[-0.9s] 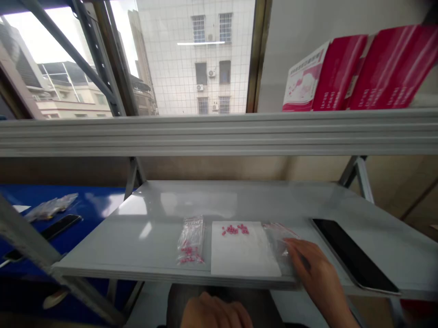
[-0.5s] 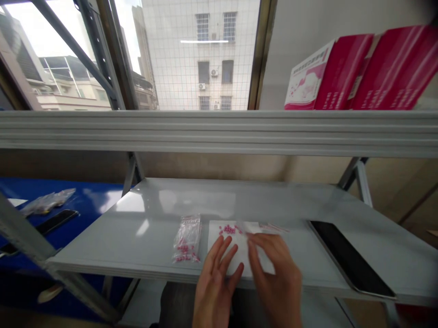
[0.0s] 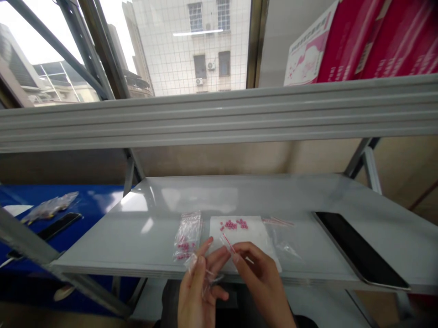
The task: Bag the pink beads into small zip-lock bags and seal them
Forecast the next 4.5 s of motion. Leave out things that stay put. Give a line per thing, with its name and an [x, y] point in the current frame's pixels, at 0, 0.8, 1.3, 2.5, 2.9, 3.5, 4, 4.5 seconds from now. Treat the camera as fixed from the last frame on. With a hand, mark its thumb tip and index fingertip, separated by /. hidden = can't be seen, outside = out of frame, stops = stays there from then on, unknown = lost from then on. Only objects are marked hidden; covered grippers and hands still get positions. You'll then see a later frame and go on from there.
small clear zip-lock bag with red strip: [214, 258] [223, 262] [223, 266] [224, 268] [225, 270] [221, 268] [219, 270] [225, 275]
left hand: [207, 253]/[208, 239] [227, 280]/[226, 291] [226, 274]/[226, 304] [228, 283]/[228, 308] [229, 288]/[226, 314] [224, 286]/[224, 311] [225, 285]/[226, 310] [241, 299]/[222, 256]
right hand: [235, 254]/[233, 253] [228, 275]/[238, 284] [224, 296]/[234, 299] [230, 287]/[243, 304] [236, 292]/[250, 311] [236, 290]/[246, 310] [238, 278]/[245, 299] [238, 270]/[246, 293]

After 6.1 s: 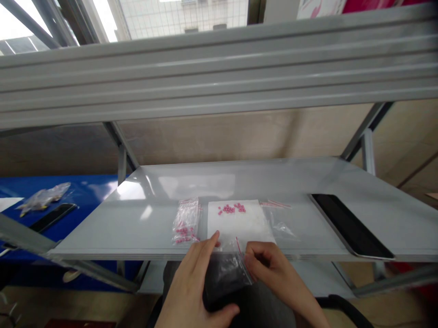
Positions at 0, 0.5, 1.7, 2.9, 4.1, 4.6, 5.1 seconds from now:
small clear zip-lock bag with red strip: [228, 271] [227, 266] [221, 253] stops
left hand: [219, 295]/[218, 238] [230, 281]/[226, 238] [234, 249]/[221, 236] stops
right hand: [240, 256]/[255, 275] [237, 258]/[249, 273] [246, 210]/[243, 211] stops

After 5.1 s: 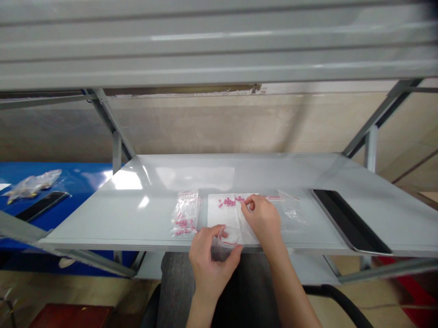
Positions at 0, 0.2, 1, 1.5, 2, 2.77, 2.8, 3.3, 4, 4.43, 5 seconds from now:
small clear zip-lock bag with red strip: [223, 246] [223, 246] [226, 277] [228, 270] [226, 255] [227, 254] [227, 254] [225, 255] [221, 250] [234, 255] [227, 248]
left hand: [233, 241]/[225, 231] [234, 241]/[225, 231] [249, 310]/[222, 248] [247, 290]/[228, 244] [236, 253]/[231, 236] [234, 252]/[230, 233] [234, 252]/[230, 233] [234, 250]/[229, 233] [234, 251]/[221, 235] [220, 248]/[224, 251] [210, 241]/[213, 248]
right hand: [246, 203]/[246, 206] [239, 209]/[238, 213] [248, 200]/[245, 197] [247, 201]/[245, 205] [236, 236]/[235, 239] [248, 199]/[243, 201] [247, 199]/[243, 202] [241, 219]/[236, 222] [237, 253]/[233, 255] [240, 244]/[244, 243] [238, 236]/[238, 224]

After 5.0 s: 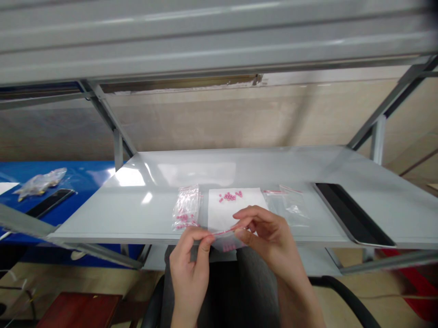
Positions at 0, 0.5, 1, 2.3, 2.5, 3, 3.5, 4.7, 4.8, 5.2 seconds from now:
small clear zip-lock bag with red strip: [227, 241] [228, 247] [227, 243] [187, 207] stops
small clear zip-lock bag with red strip: [290, 206] [290, 206] [290, 206] [290, 206] [290, 206] [299, 214] [267, 223] [233, 249] [234, 251] [232, 234]
left hand: [209, 234]/[212, 241] [218, 241]/[221, 246] [212, 240]/[215, 243] [175, 187]/[172, 177] [221, 194]/[223, 184] [288, 205]/[297, 207] [239, 213]/[238, 199] [233, 233]/[229, 253] [230, 232]/[231, 251] [228, 238]/[231, 255]
right hand: [236, 229]/[236, 217] [228, 242]/[226, 244] [228, 237]/[233, 241] [256, 208]/[249, 198] [302, 203]/[293, 196] [302, 204]/[300, 199] [278, 208]/[272, 215] [225, 245]/[230, 250] [227, 242]/[231, 246] [234, 236]/[241, 245]

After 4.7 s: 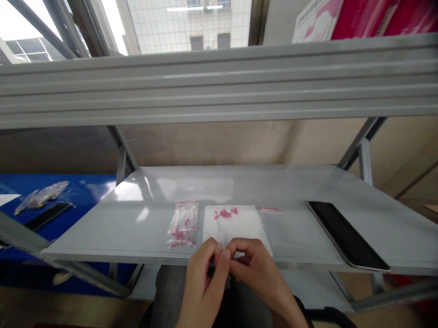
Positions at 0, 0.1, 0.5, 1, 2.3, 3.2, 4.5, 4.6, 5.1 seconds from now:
small clear zip-lock bag with red strip: [225, 267] [225, 269] [225, 252] [225, 264] [219, 253] [220, 251] stops
left hand: [225, 250]/[222, 272] [223, 249]/[223, 270] [221, 255]/[223, 274] [240, 281]/[230, 239] [229, 250]/[220, 235] [230, 249]/[223, 236] [230, 249]/[217, 231] stops
right hand: [217, 263]/[223, 268] [219, 260]/[223, 265] [227, 254]/[234, 264] [235, 261]/[244, 272] [233, 216]/[230, 218] [231, 230]/[229, 233] [235, 218]/[233, 221] [240, 212]/[238, 214] [239, 213]/[238, 217]

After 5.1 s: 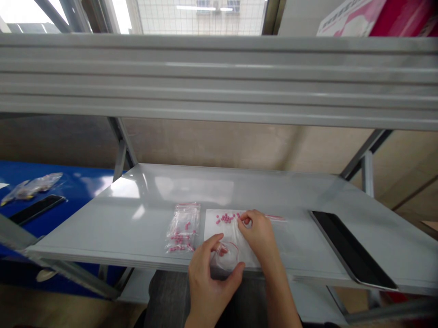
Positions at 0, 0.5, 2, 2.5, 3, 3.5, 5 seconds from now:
small clear zip-lock bag with red strip: [224, 259] [224, 258] [225, 258] [224, 257] [229, 254] [231, 261] [230, 272]
left hand: [233, 257]/[222, 237] [232, 258]/[221, 238] [233, 256]/[221, 237] [231, 255]/[221, 237] [234, 260]/[218, 235] [218, 255]/[220, 257] [220, 258]/[224, 266]
right hand: [242, 219]/[240, 223] [242, 223]/[239, 228] [241, 215]/[234, 215] [232, 250]/[229, 250] [240, 243]/[242, 252] [241, 243]/[242, 252] [233, 259]/[233, 262]

